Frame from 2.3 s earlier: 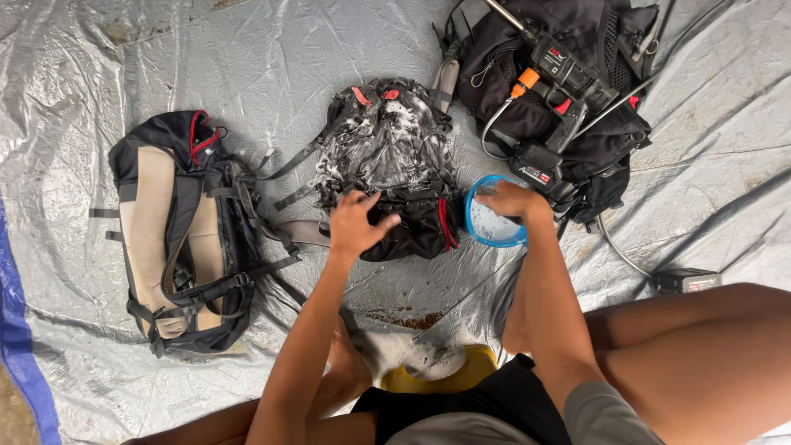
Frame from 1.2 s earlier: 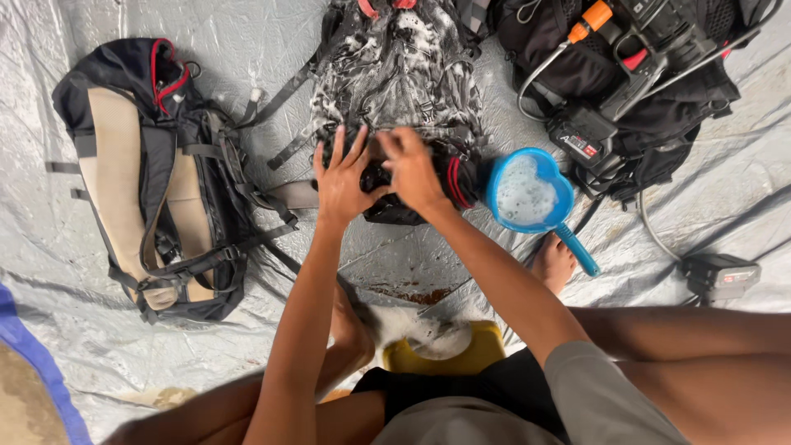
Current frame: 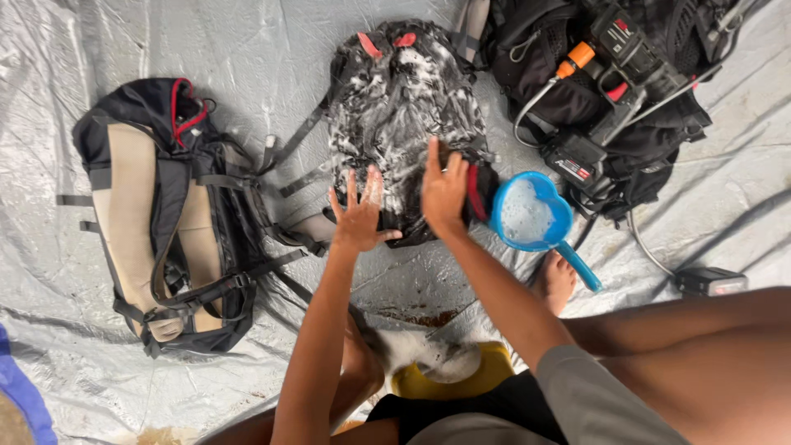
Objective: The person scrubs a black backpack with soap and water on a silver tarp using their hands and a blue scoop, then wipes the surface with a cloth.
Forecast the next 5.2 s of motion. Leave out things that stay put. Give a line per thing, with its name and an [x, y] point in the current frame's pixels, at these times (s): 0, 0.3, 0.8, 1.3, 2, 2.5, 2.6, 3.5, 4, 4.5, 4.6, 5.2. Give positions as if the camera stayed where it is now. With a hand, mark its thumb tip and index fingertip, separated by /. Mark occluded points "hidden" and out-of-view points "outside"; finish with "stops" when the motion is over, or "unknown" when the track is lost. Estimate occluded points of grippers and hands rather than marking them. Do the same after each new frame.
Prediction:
small dark scrub brush: [445, 158] [425, 179] hidden hidden [459, 183] [449, 159] [431, 163] [403, 203] [440, 125] [446, 135] [447, 138] [453, 150]
left hand: [407, 238]/[384, 176] [372, 202]/[397, 179] [384, 177]/[400, 171] [420, 182]/[408, 175] [409, 152]/[420, 157] [402, 204]/[401, 170] [393, 207]/[393, 175] [408, 237]/[385, 178] [410, 234]/[385, 176] [405, 232]/[385, 184] [405, 232]/[385, 187] [438, 171]/[440, 134]
right hand: [417, 178]/[421, 154] [391, 214]/[384, 194] [388, 210]/[381, 188] [370, 221]/[369, 216] [431, 195]/[428, 175] [437, 176]/[444, 150] [425, 172]/[424, 147] [411, 188]/[415, 182] [425, 148]/[419, 124] [412, 158]/[402, 137] [415, 168]/[402, 148] [445, 163]/[442, 135]

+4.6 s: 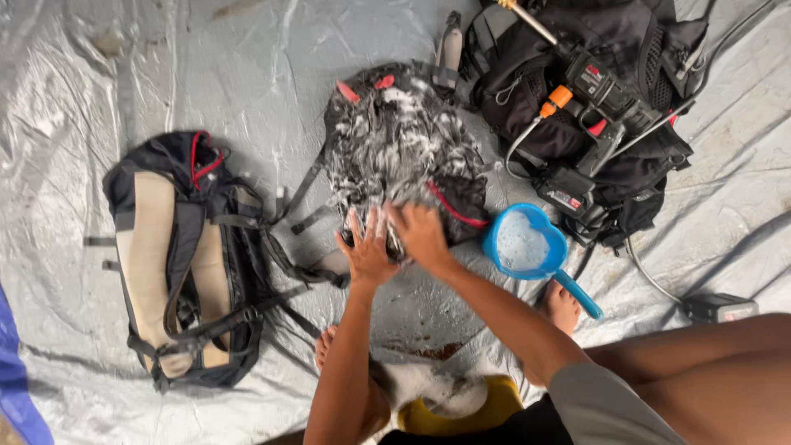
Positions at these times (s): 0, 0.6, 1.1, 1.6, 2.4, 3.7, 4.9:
small dark scrub brush: [438, 175] [445, 186] [437, 198] [447, 211] [444, 208] [484, 186] [425, 263]
left hand: [406, 265]/[385, 223] [433, 206]/[432, 172] [425, 234]/[422, 199] [432, 215]/[415, 186] [425, 225]/[411, 185] [433, 223]/[417, 187] [423, 227]/[423, 191]
right hand: [411, 205]/[398, 187] [439, 198]/[434, 173] [429, 219]/[420, 194] [440, 224]/[423, 200] [431, 218]/[424, 189] [468, 181]/[483, 166] [411, 260]/[417, 239]

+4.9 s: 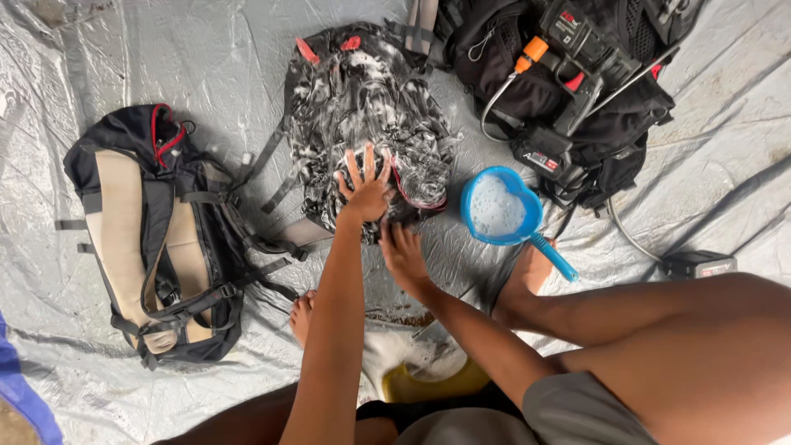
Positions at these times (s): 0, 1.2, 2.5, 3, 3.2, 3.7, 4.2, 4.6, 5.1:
soapy black backpack: [367, 130] [369, 128] [360, 116] [365, 117] [361, 121] [364, 120] [366, 113] [366, 118] [363, 121]
small dark scrub brush: [395, 232] [443, 130] [405, 176] [414, 178] [374, 208] [420, 174] [386, 194] [439, 180] [425, 177]
left hand: [395, 196]/[394, 159] [361, 147]/[365, 152] [377, 169]/[376, 172] [372, 166]/[380, 167] [373, 162]/[375, 177] [377, 182]/[377, 161] [364, 176]/[377, 152] [364, 173]/[366, 177] [366, 172]/[382, 151]
right hand: [381, 230]/[386, 208] [422, 152]/[443, 125] [395, 188]/[399, 163] [392, 186]/[379, 174] [383, 197]/[370, 189] [400, 184]/[396, 171] [387, 199]/[378, 196] [416, 184]/[410, 182] [420, 177]/[419, 173]

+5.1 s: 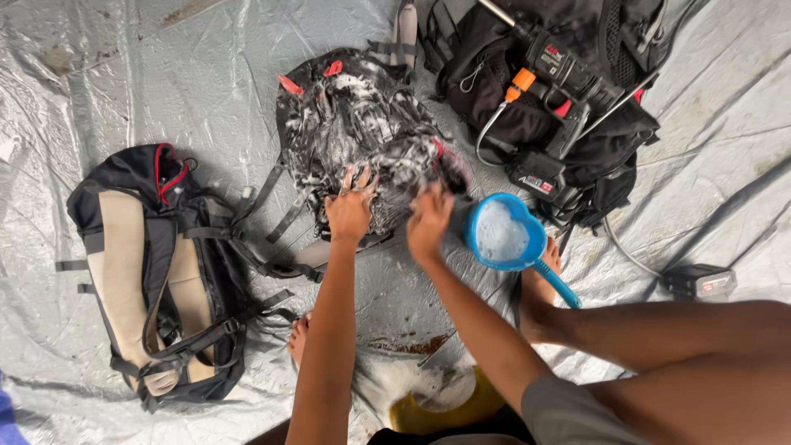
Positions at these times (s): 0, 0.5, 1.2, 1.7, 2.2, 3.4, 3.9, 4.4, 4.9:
soapy black backpack: [365, 146] [366, 146] [366, 137] [367, 146] [368, 151] [369, 171] stops
small dark scrub brush: [428, 198] [396, 220] [384, 182] [410, 206] [413, 182] [432, 218] [422, 197] [371, 212] [407, 186]
left hand: [369, 195]/[383, 174] [372, 196]/[381, 174] [391, 212]/[371, 169] [375, 213]/[369, 173] [420, 255]/[401, 245] [392, 259]/[394, 240] [384, 235]/[370, 224] [357, 238]/[350, 234] [366, 246]/[349, 235]
right hand: [422, 198]/[421, 194] [398, 211]/[398, 208] [385, 180]/[389, 177] [401, 224]/[399, 211] [414, 196]/[406, 168] [438, 238]/[431, 212] [421, 223]/[412, 185] [359, 215]/[360, 203] [397, 205]/[379, 189]

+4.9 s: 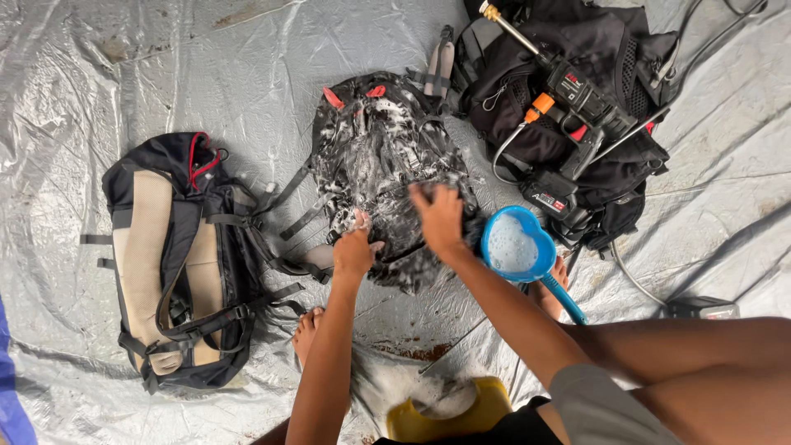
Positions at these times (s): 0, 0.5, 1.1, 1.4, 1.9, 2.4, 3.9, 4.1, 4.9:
soapy black backpack: [392, 179] [395, 178] [392, 165] [392, 163] [400, 166] [391, 211] [395, 185] [395, 189] [390, 182]
blue heart-shaped scoop: [518, 245] [518, 245] [518, 245] [518, 245] [518, 245] [518, 245] [518, 245] [523, 230] [498, 189]
small dark scrub brush: [428, 194] [440, 212] [442, 185] [427, 211] [446, 165] [420, 164] [502, 227] [496, 221] [477, 194]
left hand: [381, 249]/[366, 238] [416, 276]/[415, 235] [412, 253]/[407, 226] [393, 258]/[402, 220] [366, 204]/[375, 183] [377, 187]/[356, 150] [406, 265]/[393, 221] [406, 264]/[392, 220] [402, 262]/[385, 218]
right hand: [415, 211]/[400, 195] [458, 258]/[425, 224] [451, 203]/[449, 174] [437, 230]/[435, 200] [455, 210]/[440, 160] [413, 186]/[428, 155] [493, 252]/[501, 224] [489, 230]/[492, 221] [476, 208]/[479, 202]

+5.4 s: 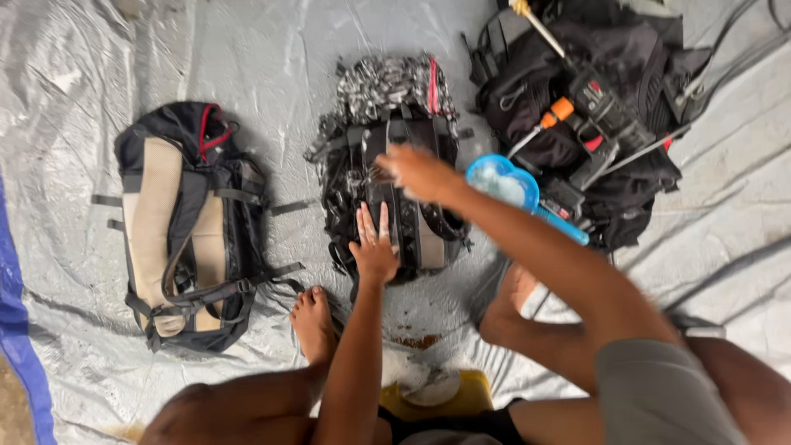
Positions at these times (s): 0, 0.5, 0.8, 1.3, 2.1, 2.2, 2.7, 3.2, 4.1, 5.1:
small dark scrub brush: [386, 168] [361, 153] [363, 138] [367, 131] [376, 202] [372, 139] [348, 138] [350, 134] [310, 154] [373, 122]
left hand: [399, 253]/[385, 209] [391, 248]/[383, 225] [390, 245]/[381, 223] [399, 251]/[384, 223] [407, 266]/[391, 233] [407, 265]/[389, 227] [398, 250]/[395, 223] [418, 264]/[413, 223] [420, 267]/[418, 228] [412, 273]/[413, 226]
right hand: [400, 198]/[386, 182] [357, 177]/[333, 160] [361, 164]/[340, 146] [374, 168]/[345, 153] [373, 202]/[351, 193] [374, 166]/[350, 153] [338, 154]/[327, 148] [350, 155]/[342, 144] [295, 187]/[305, 189] [370, 168]/[351, 155]

